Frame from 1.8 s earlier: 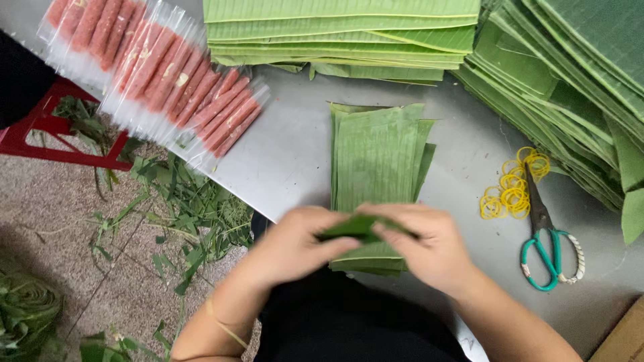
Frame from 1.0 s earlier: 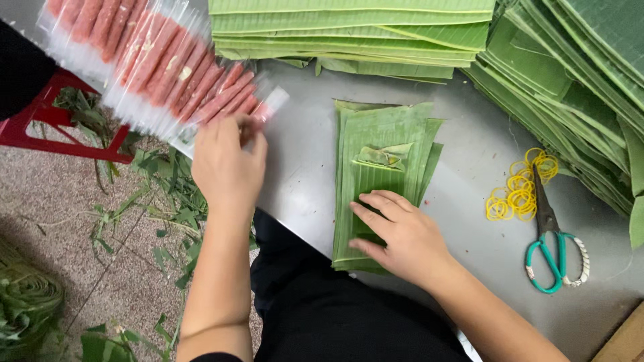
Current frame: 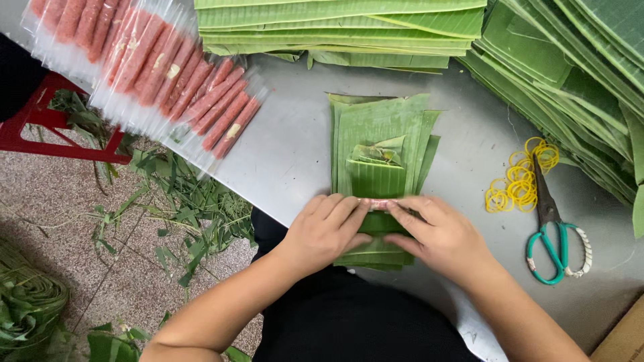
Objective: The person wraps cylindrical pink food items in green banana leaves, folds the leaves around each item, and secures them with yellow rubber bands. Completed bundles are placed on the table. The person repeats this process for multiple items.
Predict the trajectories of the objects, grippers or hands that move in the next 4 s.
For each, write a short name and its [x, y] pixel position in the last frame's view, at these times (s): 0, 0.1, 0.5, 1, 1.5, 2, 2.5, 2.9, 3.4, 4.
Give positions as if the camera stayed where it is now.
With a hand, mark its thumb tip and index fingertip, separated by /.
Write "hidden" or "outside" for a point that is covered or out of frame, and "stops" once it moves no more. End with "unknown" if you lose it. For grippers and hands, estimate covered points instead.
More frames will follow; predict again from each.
small folded banana leaf: [376, 186] [376, 186] [375, 181] [369, 175] [367, 201] [372, 189] hidden hidden hidden hidden
banana leaf wrapper: [379, 131] [379, 131] [379, 131] [376, 198] [375, 178] [373, 168] [372, 181] [374, 172] [374, 142] [368, 159]
left hand: [364, 236]/[363, 204] [368, 228]/[367, 201] [367, 218]/[371, 199] [357, 263]/[362, 244] [355, 225]/[361, 215] [362, 226]/[369, 207] [362, 191]/[365, 178] [368, 188]/[368, 167] [365, 154]/[367, 131] [364, 179]/[368, 143]
right hand: [392, 231]/[393, 206] [393, 228]/[389, 203] [389, 214]/[386, 193] [388, 199]/[384, 180] [385, 233]/[381, 208] [377, 226]/[376, 199] [379, 202]/[377, 180] [381, 188]/[382, 166] [387, 154]/[383, 133] [390, 172]/[387, 141]

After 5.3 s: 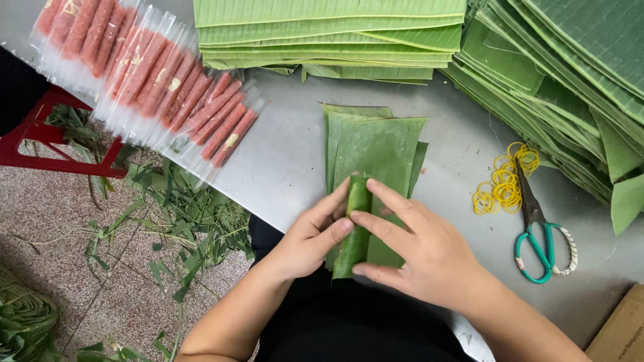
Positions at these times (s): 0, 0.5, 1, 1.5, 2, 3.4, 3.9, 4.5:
banana leaf wrapper: [353, 226] [365, 249] [366, 278] [376, 263] [381, 251] [373, 242] [340, 214] [378, 245]
left hand: [349, 223]/[352, 180] [363, 283]/[369, 209] [366, 280]/[389, 236] [361, 259]/[389, 245] [369, 288]/[374, 207] [372, 270]/[389, 214] [326, 232]/[359, 193] [359, 277]/[390, 201]
right hand: [361, 269]/[360, 214] [373, 281]/[369, 228] [369, 280]/[360, 260] [357, 274]/[361, 247] [388, 227]/[376, 213] [376, 272]/[371, 248] [483, 192]/[489, 186] [425, 232]/[425, 224]

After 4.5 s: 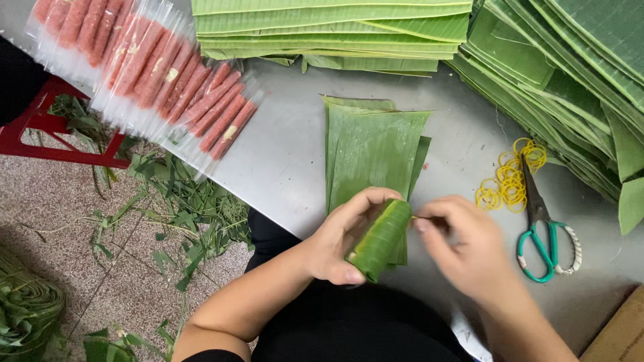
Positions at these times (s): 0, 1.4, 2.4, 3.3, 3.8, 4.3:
banana leaf wrapper: [380, 239] [361, 236] [300, 184] [244, 136] stops
yellow rubber band: [414, 217] [394, 219] [302, 184] [250, 135] stops
torn banana leaf pieces: [332, 8] [332, 8] [332, 8] [391, 40] [487, 71] [559, 94]
banana leaf offcut: hidden hidden hidden [287, 64] [289, 61] [321, 61]
left hand: [360, 271]/[393, 195] [385, 265]/[359, 203] [310, 216]/[298, 150] [283, 40]/outside [241, 14]/outside [318, 98]/[292, 41]
right hand: [428, 228]/[428, 219] [388, 237]/[372, 201] [375, 104]/[376, 96] [404, 112]/[410, 113] unknown

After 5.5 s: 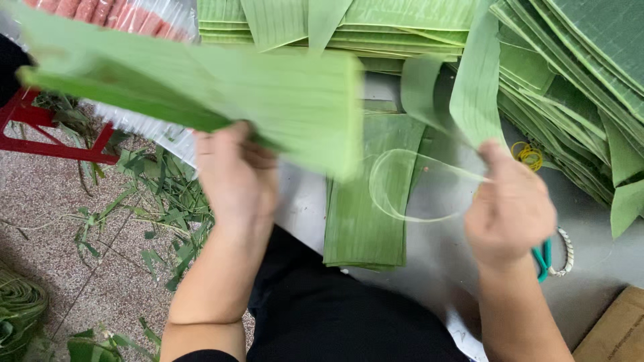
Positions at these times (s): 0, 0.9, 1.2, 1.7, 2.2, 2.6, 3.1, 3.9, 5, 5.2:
torn banana leaf pieces: [216, 96] [307, 151] [331, 156] [343, 169] [323, 145] [262, 145] [273, 139] [365, 256] [367, 182] [370, 189]
pink meat stick in plastic: [222, 131] [222, 131] [222, 131] [222, 131] [222, 131] [222, 131] [222, 131] [222, 131] [267, 166] [340, 199]
left hand: [253, 128]/[251, 117] [293, 162]/[308, 156] [329, 186]/[340, 176] [322, 171]/[328, 162] [329, 176]/[353, 163] [256, 149]/[276, 135] [302, 163]/[297, 147] [381, 241]/[384, 237] [277, 177]/[270, 153] [326, 201]/[335, 198]
right hand: [493, 173]/[496, 147] [407, 249]/[406, 239] [352, 304]/[355, 251] [397, 229]/[384, 230] [360, 207]/[382, 162] [375, 234]/[358, 236] [320, 319]/[307, 272] [371, 262]/[380, 226] [352, 234]/[349, 197] [377, 214]/[369, 214]

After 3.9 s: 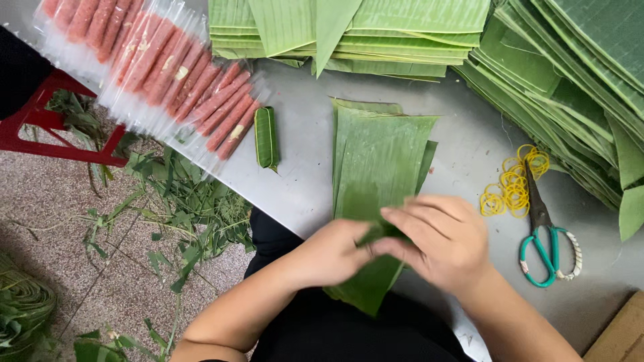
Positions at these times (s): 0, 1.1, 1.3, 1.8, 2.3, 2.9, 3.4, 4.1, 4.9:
torn banana leaf pieces: [372, 256] [374, 182] [377, 190] [377, 190] [380, 191] [382, 175] [376, 187] [373, 201] [387, 188]
pink meat stick in plastic: [238, 130] [276, 165] [349, 199] [380, 213] [388, 216] [380, 205] [373, 197] [366, 211] hidden
banana leaf wrapper: [380, 171] [380, 171] [380, 171] [380, 171] [380, 171] [380, 171] [380, 171] [394, 164] [395, 165]
left hand: [388, 242]/[391, 238] [284, 177]/[277, 153] [333, 201]/[342, 198] [351, 220]/[343, 220] [370, 227]/[369, 211] [375, 201]/[375, 183] [353, 261]/[367, 245] [348, 270]/[356, 253] [376, 210]/[373, 197]
right hand: [378, 263]/[387, 227] [359, 235]/[356, 197] [385, 215]/[376, 214] [396, 221]/[406, 222] [389, 227]/[386, 209] [392, 207]/[391, 189] [385, 218]/[382, 197] [389, 274]/[379, 214] [383, 225]/[384, 200]

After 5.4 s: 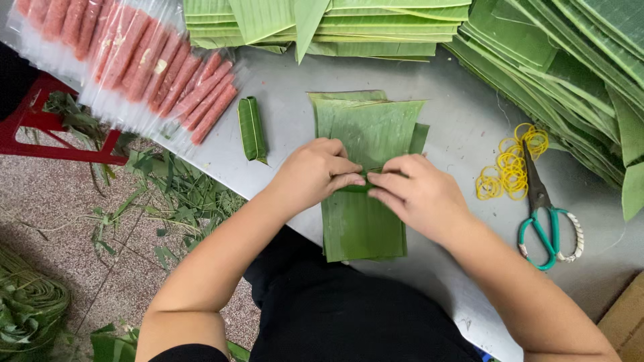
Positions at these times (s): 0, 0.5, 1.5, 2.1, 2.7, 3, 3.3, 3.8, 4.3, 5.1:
banana leaf wrapper: [368, 166] [367, 152] [311, 188] [322, 153] [308, 142] [312, 141] [315, 143] [318, 143] stops
small stack of banana leaf sheets: [363, 221] [363, 221] [363, 221] [372, 173] [369, 174] [363, 178] stops
left hand: [361, 185]/[358, 169] [363, 167]/[362, 135] [317, 186]/[330, 167] [321, 136]/[340, 132] [307, 120]/[326, 134] [308, 119]/[329, 126] [314, 121]/[331, 126] [319, 123]/[332, 130] [320, 124]/[334, 130] [325, 129]/[338, 132]
right hand: [377, 197]/[374, 175] [381, 170]/[378, 147] [355, 200]/[372, 168] [332, 261]/[306, 233] [319, 232]/[322, 189] [302, 266]/[296, 232] [304, 245]/[307, 200] [300, 254]/[294, 209] [293, 259]/[289, 208] [270, 308]/[244, 273]

